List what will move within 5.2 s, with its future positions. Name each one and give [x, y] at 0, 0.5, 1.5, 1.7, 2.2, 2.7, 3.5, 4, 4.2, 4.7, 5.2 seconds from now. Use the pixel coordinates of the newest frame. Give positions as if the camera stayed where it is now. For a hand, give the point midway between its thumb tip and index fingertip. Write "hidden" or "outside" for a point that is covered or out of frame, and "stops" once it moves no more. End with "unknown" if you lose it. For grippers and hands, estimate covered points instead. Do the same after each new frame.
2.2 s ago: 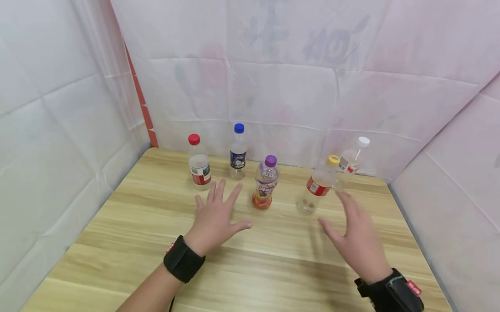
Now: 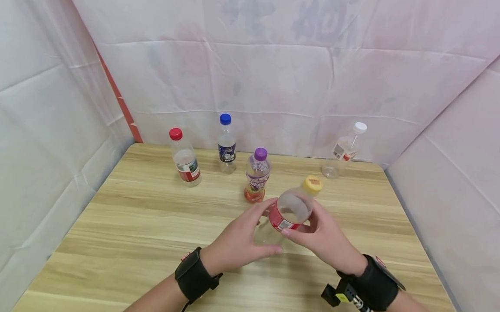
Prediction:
clear plastic bottle with red label and yellow neck ring: [284, 216] [281, 218] [278, 221] [278, 223] [279, 236] [275, 231] [271, 234] [269, 234] [268, 232] [269, 235] [265, 238]
yellow bottle cap: [312, 185] [305, 188] [308, 193] [309, 194] [312, 207] [309, 204] [310, 214] [308, 213] [308, 217] [309, 216] [306, 223]
left hand: [289, 225] [288, 225] [283, 230] [283, 232] [285, 244] [284, 238] [277, 241] [276, 241] [274, 238] [276, 240] [271, 244]
right hand: [292, 214] [296, 207] [309, 202] [312, 204] [315, 217] [313, 203] [310, 221] [309, 218] [312, 205] [311, 222] [307, 230]

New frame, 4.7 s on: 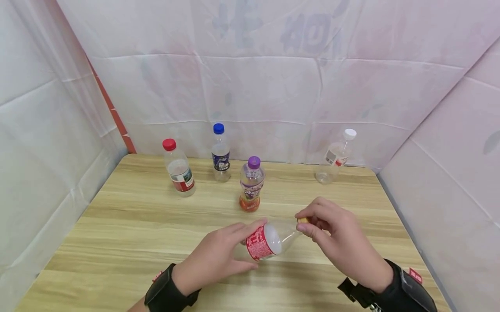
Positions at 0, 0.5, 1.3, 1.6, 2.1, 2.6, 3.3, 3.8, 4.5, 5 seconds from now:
right hand: [304, 228] [301, 236] [304, 232] [304, 235] [303, 227] [304, 233] [304, 224] [303, 230] [300, 217] [301, 231]

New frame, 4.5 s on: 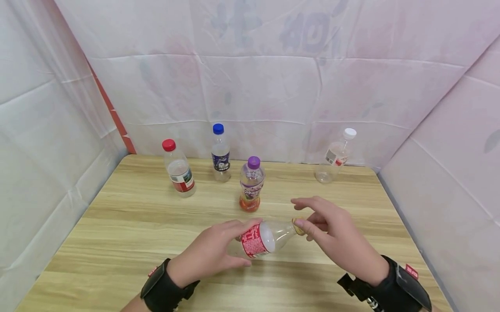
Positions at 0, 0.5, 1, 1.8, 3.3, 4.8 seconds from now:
yellow bottle cap: [299, 227] [299, 225] [297, 225] [298, 222] [300, 224] [291, 280]
right hand: [300, 217] [301, 231] [300, 220] [297, 219] [302, 227] [296, 290]

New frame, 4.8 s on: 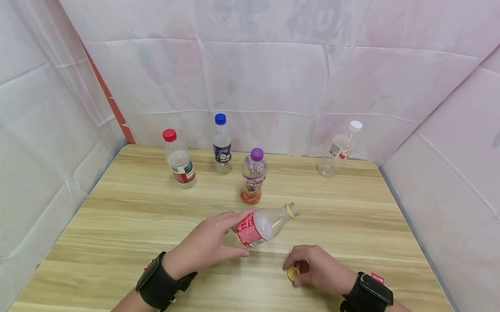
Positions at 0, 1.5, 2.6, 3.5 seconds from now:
clear plastic bottle with red label and yellow neck ring: [255, 228] [266, 225] [307, 179] [302, 177]
left hand: [260, 233] [277, 232] [250, 213] [246, 203]
right hand: [297, 283] [282, 221] [319, 172] [321, 170]

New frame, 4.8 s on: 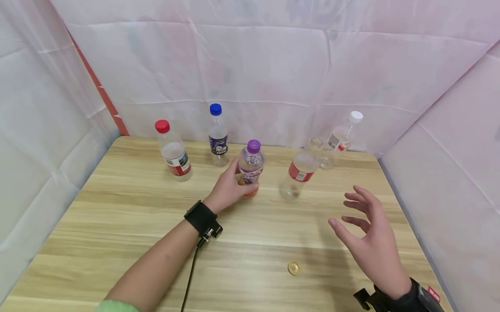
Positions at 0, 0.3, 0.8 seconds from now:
purple-capped juice bottle: [251, 169] [251, 168] [239, 163]

